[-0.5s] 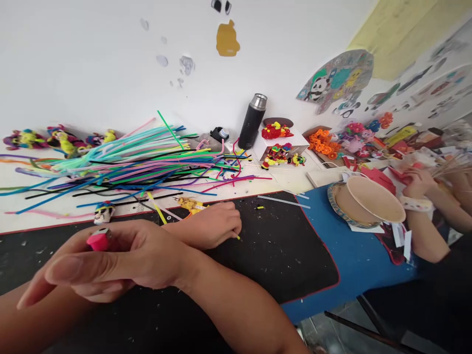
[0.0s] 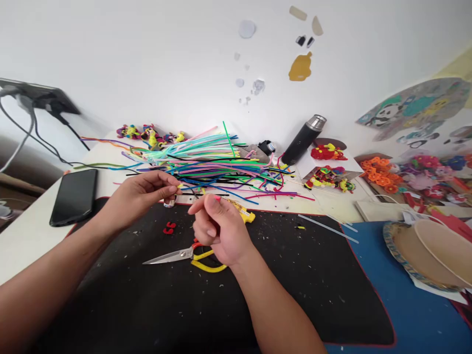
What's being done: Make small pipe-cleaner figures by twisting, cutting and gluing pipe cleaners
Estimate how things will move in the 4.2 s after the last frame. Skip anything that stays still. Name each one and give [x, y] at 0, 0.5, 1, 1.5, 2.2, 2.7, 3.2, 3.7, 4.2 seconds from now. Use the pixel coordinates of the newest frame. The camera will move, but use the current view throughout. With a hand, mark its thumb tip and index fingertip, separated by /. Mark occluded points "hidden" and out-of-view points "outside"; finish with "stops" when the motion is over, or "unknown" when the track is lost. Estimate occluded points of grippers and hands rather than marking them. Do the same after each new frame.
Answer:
pink lighter: [208, 207] [210, 197] [199, 194] [207, 198] [213, 197] [202, 197] [194, 199] [191, 203] [195, 205]
short yellow-green pipe cleaner piece: [179, 187] [172, 193] [151, 190] [173, 193] [179, 191] [176, 186] stops
left hand: [179, 187]/[177, 187] [185, 200]/[186, 195] [176, 191]/[177, 187] [189, 195]/[189, 191] [189, 196]/[183, 202] [186, 189]/[182, 196] stops
right hand: [208, 194]/[192, 214] [197, 189]/[197, 196] [181, 188]/[190, 197] [189, 194]/[196, 200] [195, 192]/[201, 199] [190, 193]/[189, 203] [185, 195]/[182, 206] [183, 198]/[180, 207] [182, 200]/[191, 216]

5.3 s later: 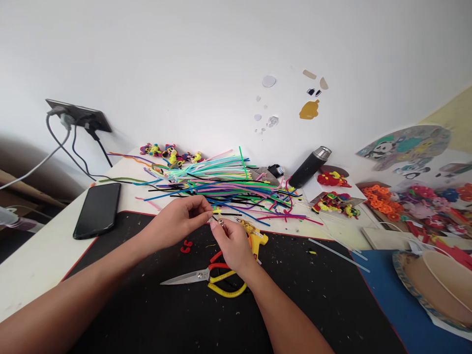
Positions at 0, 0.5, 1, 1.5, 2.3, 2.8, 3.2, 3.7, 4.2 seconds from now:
pink lighter: [222, 225] [224, 225] [223, 227] [222, 230] [219, 231] [219, 230] [218, 230] [224, 219] [225, 216]
short yellow-green pipe cleaner piece: [216, 211] [218, 214] [218, 217] [215, 222] [215, 221] [213, 221] [212, 220] [215, 216] [214, 212]
left hand: [215, 215]/[207, 220] [218, 217]/[209, 222] [215, 219]/[208, 224] [213, 227]/[205, 230] [211, 228]/[205, 229] [214, 228]/[205, 230] [213, 229]/[206, 231] [219, 219]/[206, 224] [218, 212]/[207, 218]
right hand: [211, 221]/[222, 239] [214, 222]/[224, 237] [212, 221]/[224, 237] [211, 226]/[222, 240] [209, 228]/[219, 242] [209, 229]/[219, 241] [208, 230]/[219, 242] [217, 213]/[222, 230] [215, 215]/[220, 223]

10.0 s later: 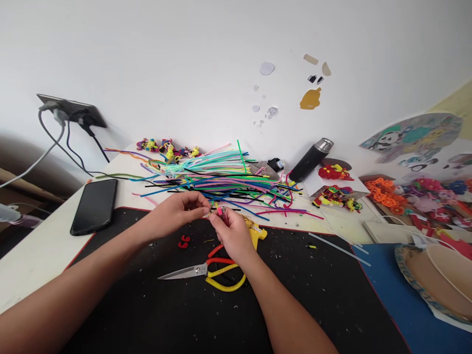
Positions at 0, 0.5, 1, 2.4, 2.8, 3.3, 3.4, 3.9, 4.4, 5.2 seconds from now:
pink lighter: hidden [226, 210] [220, 215] [226, 209] [229, 209] [227, 210] [227, 210] [216, 219] [215, 219] [217, 224]

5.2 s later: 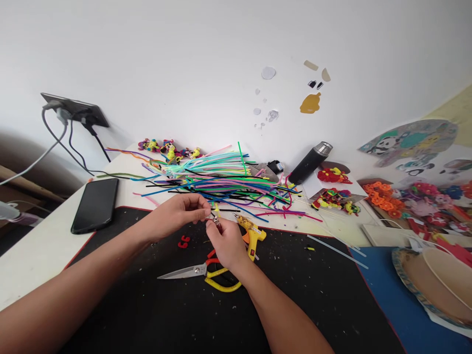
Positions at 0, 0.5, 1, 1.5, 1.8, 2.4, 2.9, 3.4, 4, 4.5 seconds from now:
pink lighter: [218, 224] [218, 225] [218, 224] [220, 223] [219, 225] [219, 223] [220, 219] [234, 209] [232, 211] [224, 217]
left hand: [216, 212]/[207, 217] [215, 217]/[208, 220] [215, 218]/[208, 221] [214, 218]/[206, 221] [215, 217]/[207, 220] [216, 218]/[206, 220] [214, 215]/[206, 218] [215, 215]/[206, 218] [214, 216]/[207, 217] [207, 205]/[200, 206]
right hand: [207, 222]/[216, 236] [207, 222]/[216, 235] [207, 221]/[216, 235] [209, 220]/[220, 233] [208, 221]/[218, 235] [208, 220]/[218, 235] [210, 214]/[219, 231] [226, 202]/[221, 213] [221, 206]/[224, 215] [209, 214]/[215, 219]

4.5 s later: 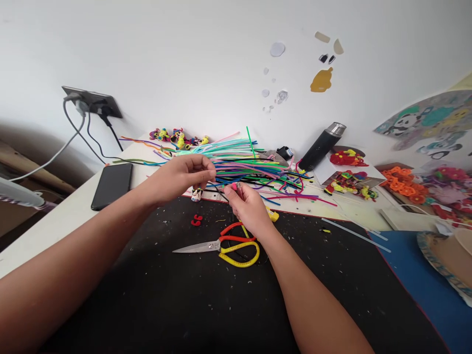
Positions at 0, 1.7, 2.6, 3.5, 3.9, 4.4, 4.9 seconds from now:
pink lighter: [237, 189] [218, 192] [167, 195] [164, 217] stops
left hand: [220, 175]/[213, 179] [221, 180]/[213, 183] [173, 183]/[167, 186] [200, 185]/[194, 189] [220, 186]/[215, 191] [220, 184]/[216, 188] [218, 184]/[214, 187]
right hand: [222, 187]/[227, 195] [213, 193]/[215, 182] [226, 182]/[223, 184] [225, 184]/[225, 192] [227, 182]/[227, 191] [225, 187]/[226, 195] [226, 188]/[229, 197]

